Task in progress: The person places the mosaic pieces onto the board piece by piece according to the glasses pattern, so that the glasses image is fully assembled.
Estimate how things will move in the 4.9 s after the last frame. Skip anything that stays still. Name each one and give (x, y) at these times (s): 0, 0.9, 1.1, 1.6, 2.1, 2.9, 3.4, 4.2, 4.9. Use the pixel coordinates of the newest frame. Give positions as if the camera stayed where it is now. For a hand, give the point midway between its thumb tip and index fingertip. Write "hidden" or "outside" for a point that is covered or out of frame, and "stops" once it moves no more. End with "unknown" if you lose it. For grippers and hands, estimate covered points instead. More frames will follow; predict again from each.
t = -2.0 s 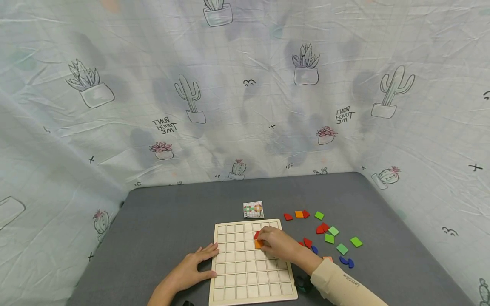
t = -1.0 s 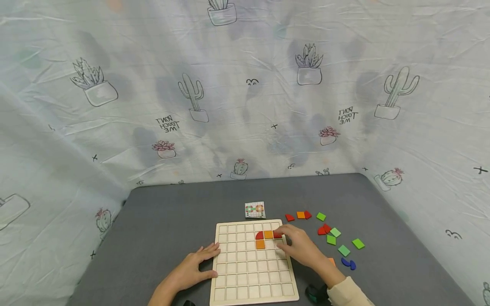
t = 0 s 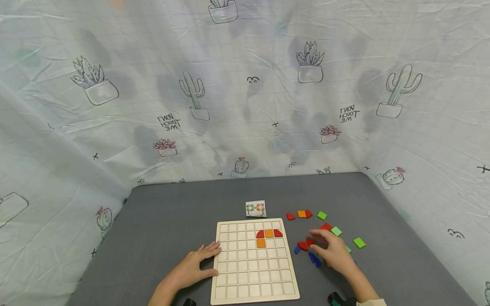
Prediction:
red quarter-circle tile: (310, 241) (310, 241) (310, 242) (308, 240) (300, 239) (276, 245) (266, 251) (262, 253) (262, 254)
right hand: (308, 241) (307, 245) (307, 245) (305, 242) (296, 241) (272, 249) (261, 255) (257, 257) (257, 256)

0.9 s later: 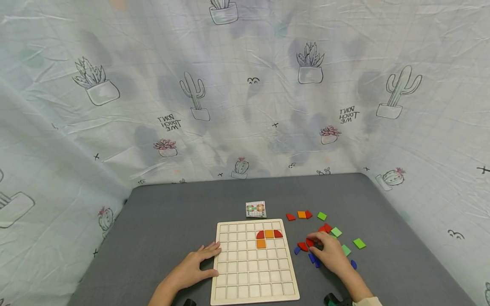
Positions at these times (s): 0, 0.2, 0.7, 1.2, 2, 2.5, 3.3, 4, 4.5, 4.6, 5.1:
red quarter-circle tile: (310, 242) (310, 242) (308, 240) (300, 240) (276, 246) (266, 252) (262, 254) stops
right hand: (307, 246) (307, 245) (305, 243) (296, 242) (272, 249) (261, 255) stops

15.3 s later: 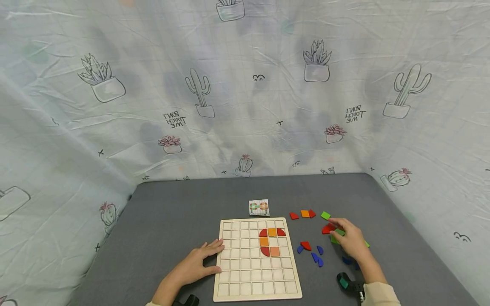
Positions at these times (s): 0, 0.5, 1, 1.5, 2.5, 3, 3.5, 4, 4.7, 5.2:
red quarter-circle tile: (332, 226) (332, 226) (332, 226) (332, 226) (332, 227) (331, 227) (331, 225) (327, 225) (315, 230) (297, 241)
right hand: (328, 228) (328, 228) (328, 229) (328, 230) (331, 228) (330, 228) (328, 228) (323, 228) (313, 229) (295, 240)

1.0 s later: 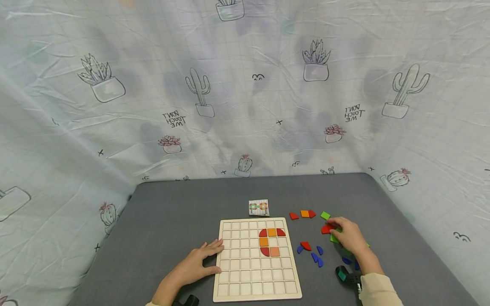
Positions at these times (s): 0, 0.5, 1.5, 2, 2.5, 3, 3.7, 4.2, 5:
red quarter-circle tile: (332, 225) (332, 226) (332, 226) (331, 226) (331, 224) (327, 224) (315, 229) (297, 241) (286, 248)
right hand: (328, 229) (328, 229) (331, 228) (330, 228) (328, 228) (323, 227) (313, 228) (295, 240) (284, 249)

